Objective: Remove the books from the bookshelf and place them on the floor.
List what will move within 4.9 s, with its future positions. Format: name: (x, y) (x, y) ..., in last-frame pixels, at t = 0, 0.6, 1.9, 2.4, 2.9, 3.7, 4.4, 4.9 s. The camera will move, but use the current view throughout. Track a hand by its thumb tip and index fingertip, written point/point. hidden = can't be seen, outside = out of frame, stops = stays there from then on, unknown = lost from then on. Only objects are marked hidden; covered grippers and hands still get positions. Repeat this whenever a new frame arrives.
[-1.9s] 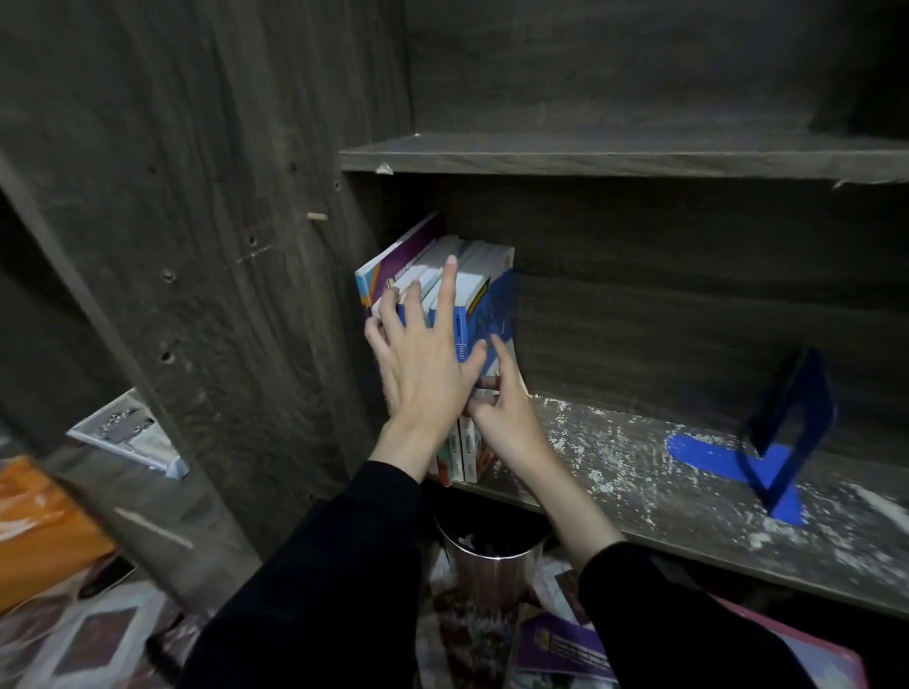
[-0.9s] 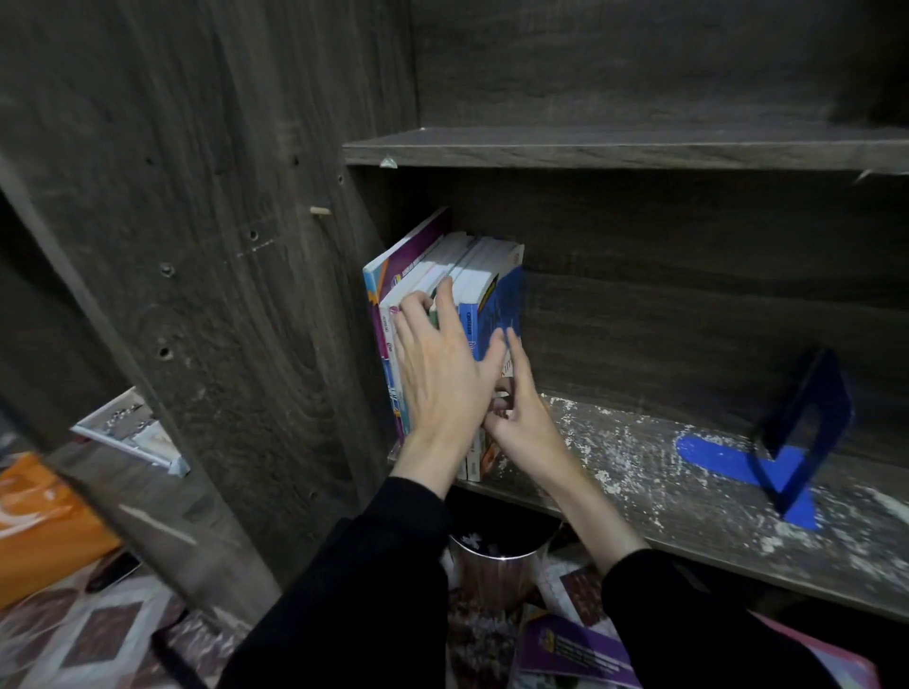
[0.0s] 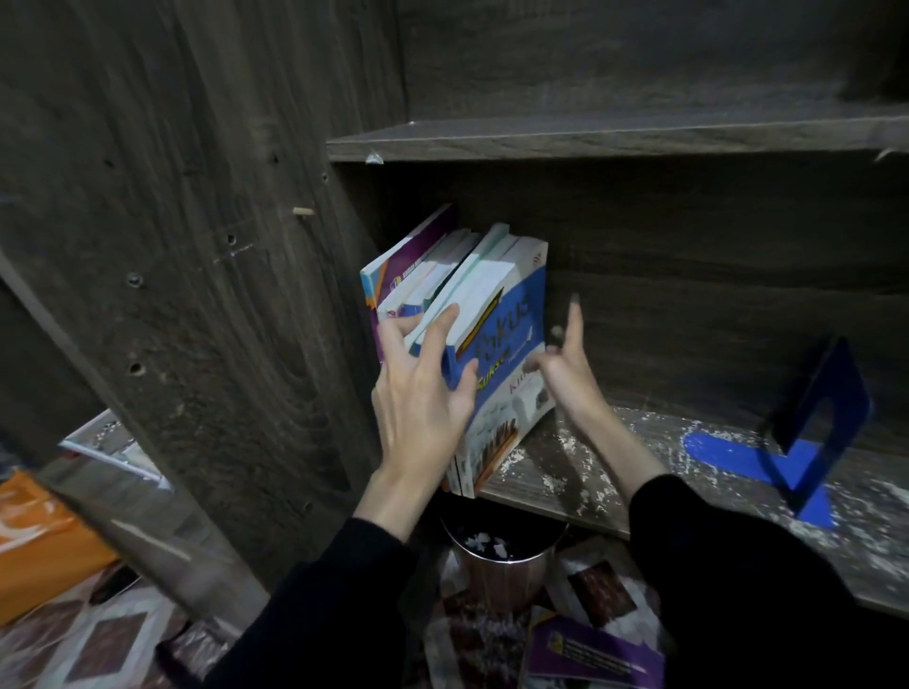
book bundle with blue and white Kimia cover: (491, 358) (484, 369) outside outside (559, 630) stops
book bundle with teal Strategi cover: (416, 284) (416, 284) (416, 284) (416, 284) (416, 284) (417, 308) (358, 333) (353, 352)
left hand: (473, 367)/(447, 314) (448, 381)/(407, 310) (552, 654)/(558, 620) (566, 638)/(571, 604) (584, 627)/(576, 614) (451, 319)/(399, 236) (407, 384)/(374, 347) (385, 405)/(346, 376)
right hand: (519, 362)/(571, 291) (517, 334)/(561, 235) (641, 679)/(625, 641) outside/(645, 673) (604, 643)/(616, 648) (432, 391)/(456, 313) (481, 338)/(514, 264) (440, 340)/(425, 313)

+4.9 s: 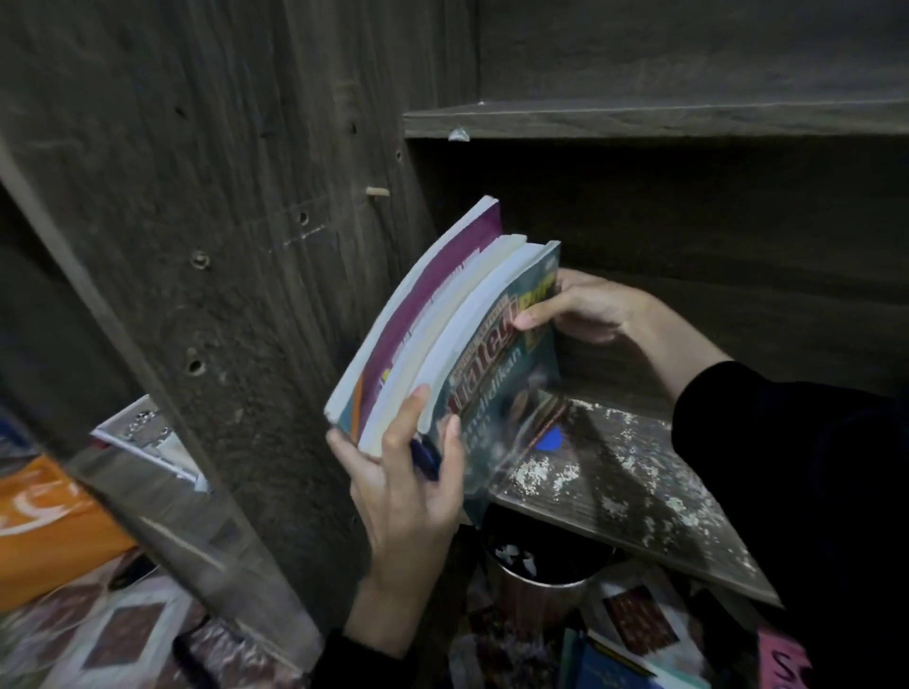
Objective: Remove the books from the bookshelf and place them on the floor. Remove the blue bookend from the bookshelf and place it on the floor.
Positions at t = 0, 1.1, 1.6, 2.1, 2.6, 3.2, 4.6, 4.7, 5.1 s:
book bundle with teal Strategi cover: (462, 362) outside outside outside outside outside outside stops
blue metal bookend: (907, 490) (907, 490) (907, 490) (907, 490) (907, 490) (907, 490) (904, 484) (904, 482) outside
left hand: (452, 417)/(413, 382) outside (603, 669)/(601, 622) (606, 668)/(596, 617) outside/(556, 646) (616, 660)/(592, 627) outside outside outside
right hand: (515, 345)/(491, 313) outside outside/(698, 666) outside/(699, 676) outside/(700, 680) outside/(696, 679) outside outside outside

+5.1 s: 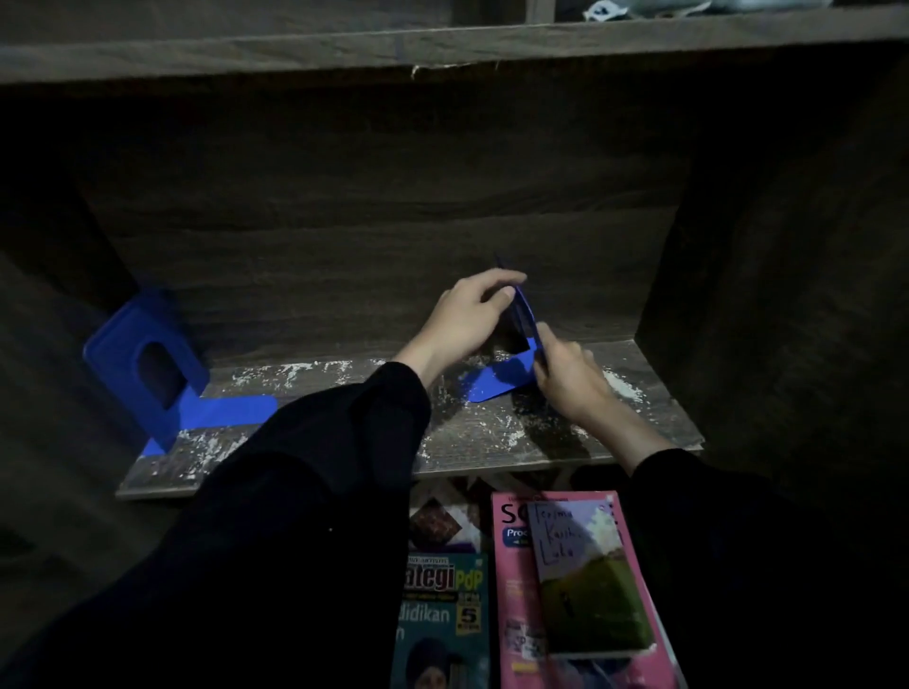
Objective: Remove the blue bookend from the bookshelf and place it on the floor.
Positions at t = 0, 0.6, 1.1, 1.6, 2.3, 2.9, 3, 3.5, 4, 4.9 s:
blue metal bookend: (521, 348) (509, 343) (509, 329) (403, 396) (241, 678) (255, 687) (255, 684) outside stops
blue metal bookend: (165, 384) (165, 384) (165, 384) (165, 384) (165, 384) (165, 384) (165, 384) (165, 384) (179, 382) (78, 604)
left hand: (509, 288)/(526, 279) (479, 306)/(488, 288) (470, 320)/(467, 294) (397, 330)/(357, 261) (247, 641)/(194, 625) (234, 661)/(222, 654) (234, 655)/(223, 648) (198, 500)/(212, 499) (125, 395)/(99, 305) outside
right hand: (538, 356)/(530, 333) (542, 377)/(504, 296) (539, 373)/(485, 298) (425, 423)/(425, 339) (274, 660)/(291, 680) (281, 637)/(282, 638) (279, 634)/(286, 637) (264, 526)/(248, 531) (266, 518)/(303, 446) (290, 538)/(291, 447)

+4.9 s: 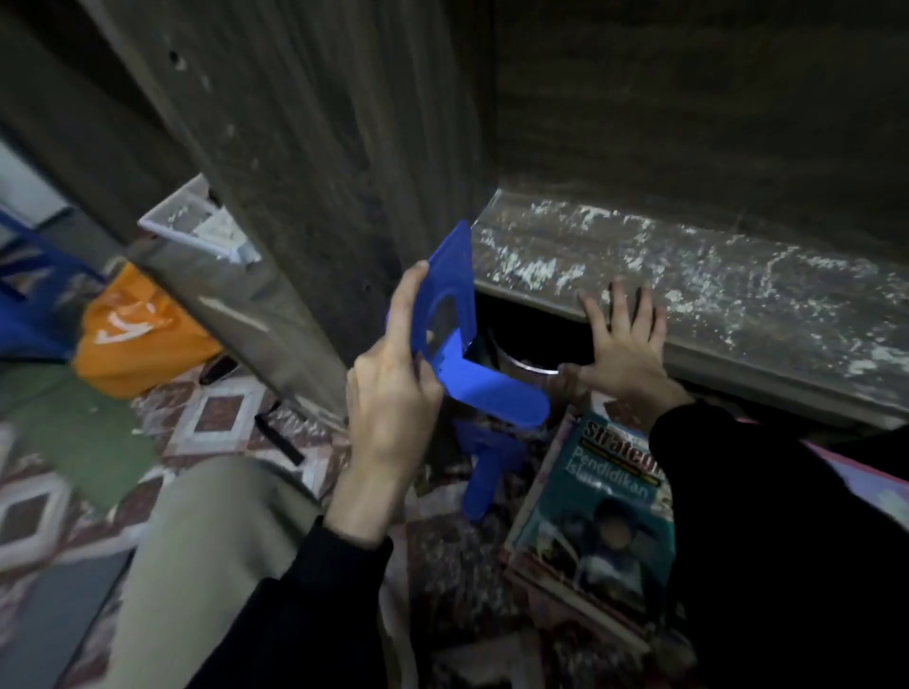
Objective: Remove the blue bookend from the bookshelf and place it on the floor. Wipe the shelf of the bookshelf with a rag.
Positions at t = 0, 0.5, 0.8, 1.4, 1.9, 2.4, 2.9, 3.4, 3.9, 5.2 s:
blue metal bookend: (454, 334) (451, 529) (437, 518) (442, 543) (459, 513) (462, 512) (472, 524) stops
left hand: (421, 354)/(415, 251) (431, 528)/(414, 467) (418, 513)/(409, 458) (427, 558)/(425, 511) (430, 517)/(431, 482) (435, 516)/(446, 463) (475, 437)/(468, 418) (772, 299)/(785, 288) unknown
right hand: (560, 364)/(585, 286) (554, 367)/(581, 292) (555, 367)/(584, 296) (560, 369)/(584, 293) (560, 370)/(582, 291) (560, 370)/(582, 290) (551, 366)/(584, 286) (807, 350)/(772, 312) unknown

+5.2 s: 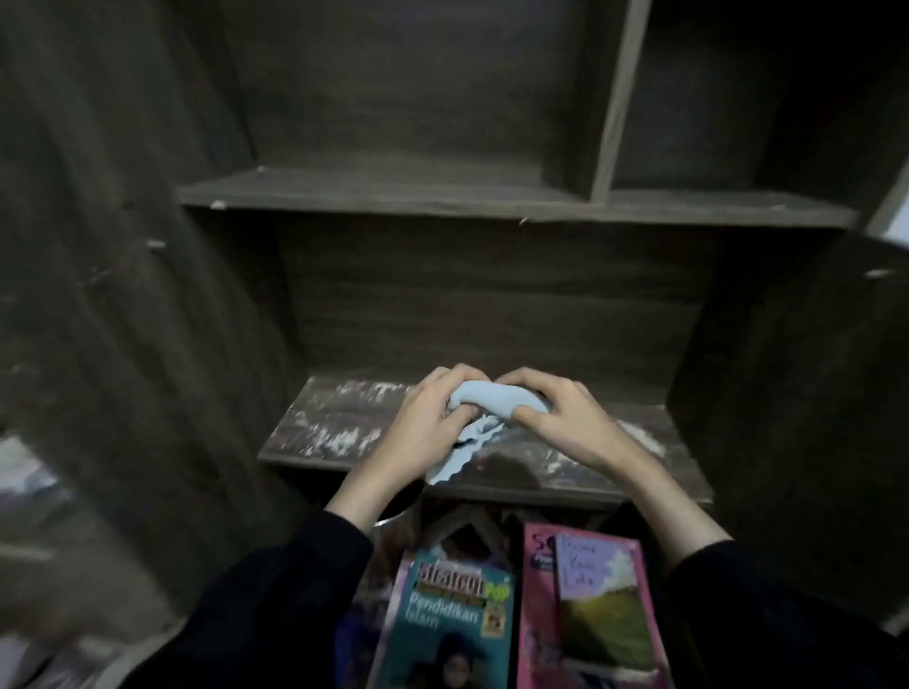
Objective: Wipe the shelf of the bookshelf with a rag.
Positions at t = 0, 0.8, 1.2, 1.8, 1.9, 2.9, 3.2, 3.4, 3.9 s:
light blue rag: (490, 409) (408, 543) (418, 548) (418, 535) (416, 538) (442, 567) (473, 467) (482, 439) (465, 450)
small round trash bin with metal rim: (398, 519) (378, 536) (379, 545) (359, 534) (358, 536) (352, 586) (384, 598) (400, 597) (410, 590)
left hand: (475, 408)/(494, 391) (358, 517)/(352, 526) (359, 523)/(342, 510) (321, 532)/(313, 503) (315, 534)/(299, 508) (259, 586)/(257, 520) (268, 604)/(291, 525) (286, 596)/(311, 519) (298, 591)/(320, 517)
right hand: (503, 411)/(487, 389) (430, 546)/(411, 514) (435, 550)/(424, 520) (432, 537)/(414, 505) (432, 536)/(413, 507) (447, 539)/(423, 515) (489, 453)/(477, 427) (499, 433)/(495, 406) (452, 484)/(466, 451)

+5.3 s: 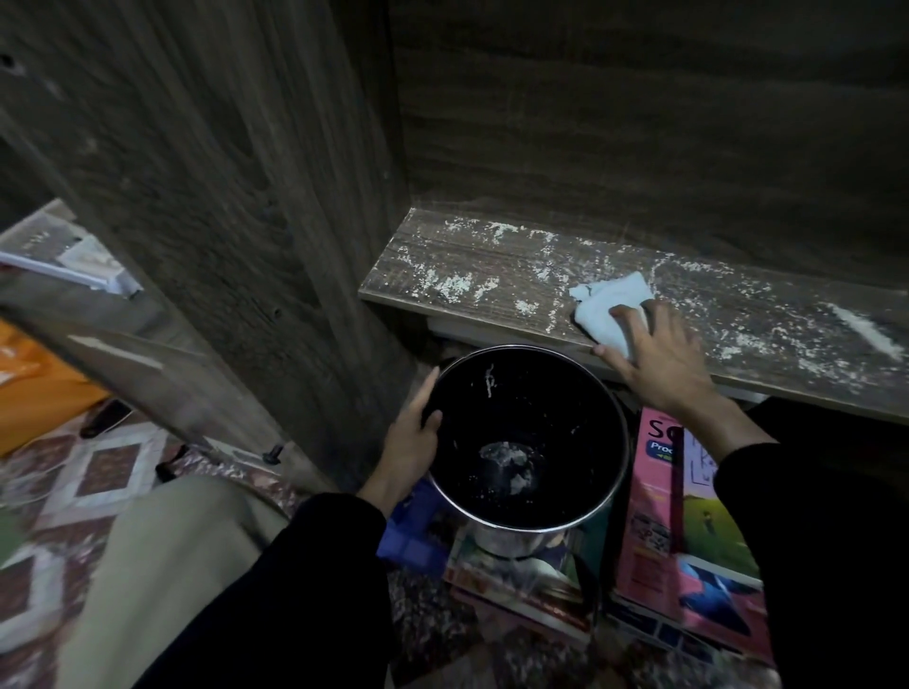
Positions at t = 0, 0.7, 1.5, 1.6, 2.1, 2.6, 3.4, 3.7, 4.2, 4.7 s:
light blue rag: (611, 308) (615, 254) (589, 262) (568, 262) (495, 282) (493, 268) (491, 226) (429, 229) (410, 271) (465, 243)
small round trash bin with metal rim: (524, 450) (495, 433) (475, 398) (478, 398) (481, 396) (479, 397) (453, 392) stops
left hand: (438, 414)/(435, 366) (405, 400)/(404, 362) (395, 369)/(387, 336) (396, 367)/(389, 334) (399, 368)/(392, 335) (397, 373)/(391, 340) (366, 375)/(359, 339) (366, 370)/(357, 337) (372, 385)/(363, 340) (378, 400)/(365, 340)
right hand: (599, 344)/(618, 309) (620, 268)/(628, 238) (549, 275)/(574, 247) (530, 278)/(555, 247) (493, 309)/(483, 273) (504, 277)/(503, 236) (447, 240)/(470, 214) (430, 240)/(429, 205) (417, 292)/(400, 260) (472, 260)/(467, 225)

